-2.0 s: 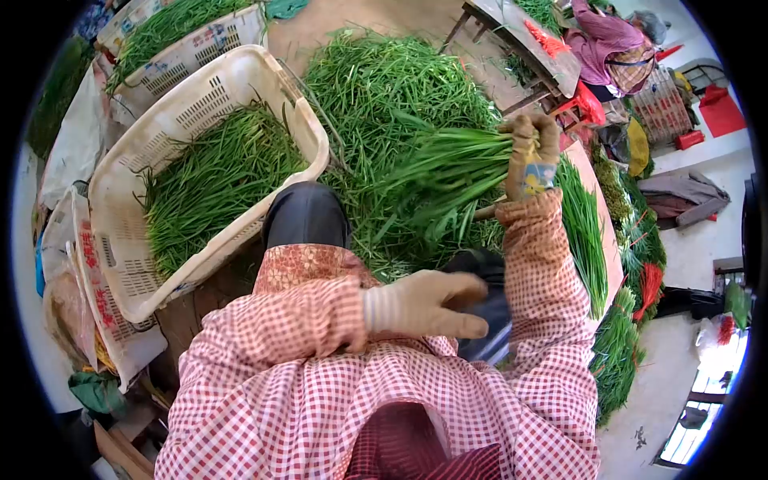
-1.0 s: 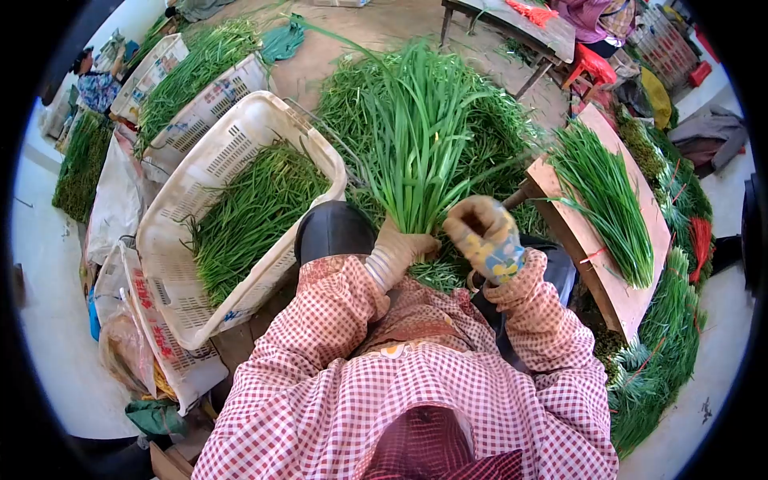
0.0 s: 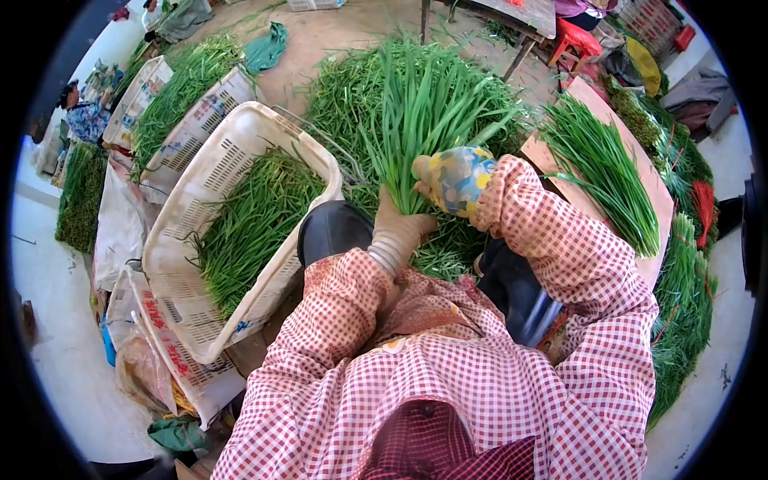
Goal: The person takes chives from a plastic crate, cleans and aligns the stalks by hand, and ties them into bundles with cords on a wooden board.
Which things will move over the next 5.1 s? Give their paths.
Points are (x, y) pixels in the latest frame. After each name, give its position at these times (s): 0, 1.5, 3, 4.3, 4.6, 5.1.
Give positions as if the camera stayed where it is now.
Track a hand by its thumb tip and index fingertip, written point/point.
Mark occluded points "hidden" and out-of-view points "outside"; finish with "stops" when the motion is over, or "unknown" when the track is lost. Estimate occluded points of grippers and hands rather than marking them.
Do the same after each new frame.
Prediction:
bunch of green chives: (410, 138) (349, 129) (344, 134) (353, 149) (316, 125) (410, 176)
left hand: (436, 215)/(402, 182) (375, 206)/(381, 182) (377, 191)/(380, 177) (375, 198)/(384, 187) (359, 182)/(353, 169) (399, 246)/(382, 205)
right hand: (420, 190)/(425, 173) (528, 76)/(525, 78) (481, 148)/(476, 159) (415, 192)/(411, 190) (437, 251)/(452, 224) (390, 195)/(380, 204)

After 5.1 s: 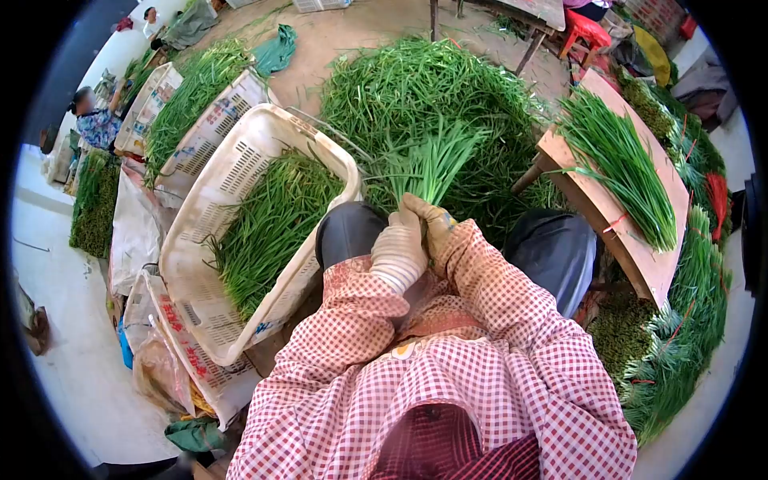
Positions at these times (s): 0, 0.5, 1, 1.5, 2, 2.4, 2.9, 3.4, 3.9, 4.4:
bunch of green chives: (428, 174) (429, 192) (397, 223) (393, 244) (388, 247) (378, 217) (369, 224) (380, 178) (453, 131) (444, 152)
left hand: (420, 246)/(402, 204) (430, 259)/(433, 240) (392, 219)/(412, 168) (381, 234)/(398, 188) (372, 234)/(394, 192) (347, 201)/(369, 175) (338, 209)/(366, 169) (376, 159)/(379, 139) (449, 138)/(467, 130) (498, 221)/(494, 214)
right hand: (409, 193)/(399, 203) (441, 237)/(420, 231) (448, 278)/(426, 271) (466, 301)/(469, 299) (460, 313)/(463, 308) (466, 308)/(474, 305) (456, 287)/(465, 283) (448, 270)/(468, 168) (471, 224)/(496, 163) (497, 196)/(503, 146)

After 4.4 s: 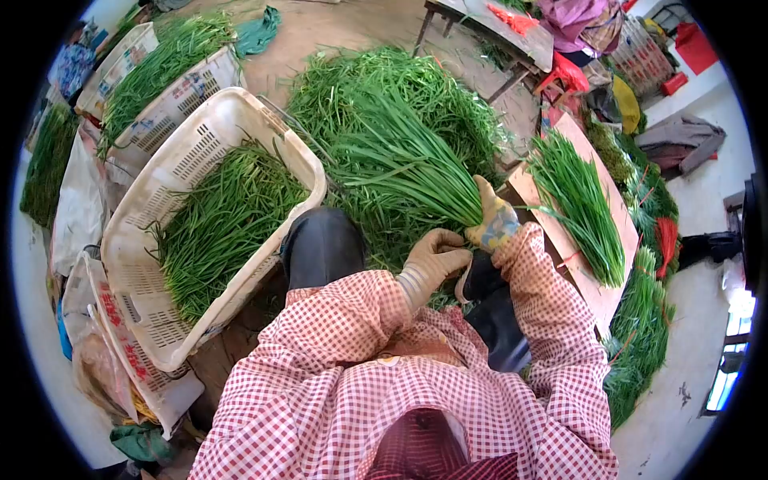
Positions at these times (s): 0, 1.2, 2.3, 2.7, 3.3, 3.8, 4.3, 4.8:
bunch of green chives: (420, 174) (408, 209) (409, 198) (409, 187) (386, 143) (427, 197) (389, 223) (386, 222)
left hand: (471, 252)/(464, 243) (435, 297)/(441, 264) (430, 281)/(441, 250) (415, 233)/(430, 246) (418, 207)/(417, 194) (430, 285)/(415, 269) (415, 232)/(423, 226) (391, 195)/(394, 183)
right hand: (466, 224)/(479, 177) (443, 256)/(445, 238) (466, 242)/(447, 244) (449, 248)/(432, 242) (456, 287)/(465, 252) (409, 242)/(416, 224) (401, 297)/(405, 260) (477, 296)/(462, 264)

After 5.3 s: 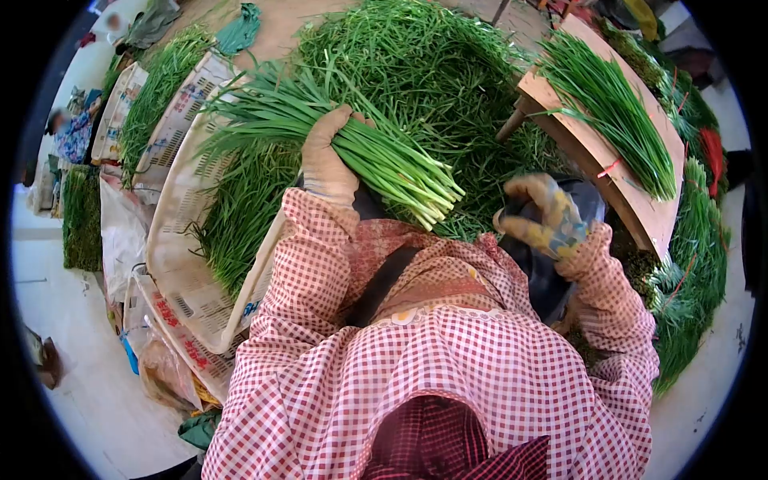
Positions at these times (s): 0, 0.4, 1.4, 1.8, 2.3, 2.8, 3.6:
bunch of green chives: (354, 142) (361, 148) (352, 140) (332, 116) (387, 119) (390, 114) (385, 111)
left hand: (340, 112)/(347, 109) (354, 120)/(360, 118) (333, 115)/(342, 111) (307, 92)/(312, 83) (352, 84)/(355, 43) (348, 75)/(363, 66) (339, 74)/(339, 45)
right hand: (506, 228)/(509, 205) (455, 206)/(449, 188) (422, 191)/(421, 169) (439, 177)/(447, 165) (528, 167)/(520, 136) (547, 162)/(532, 154) (575, 186)/(585, 118)

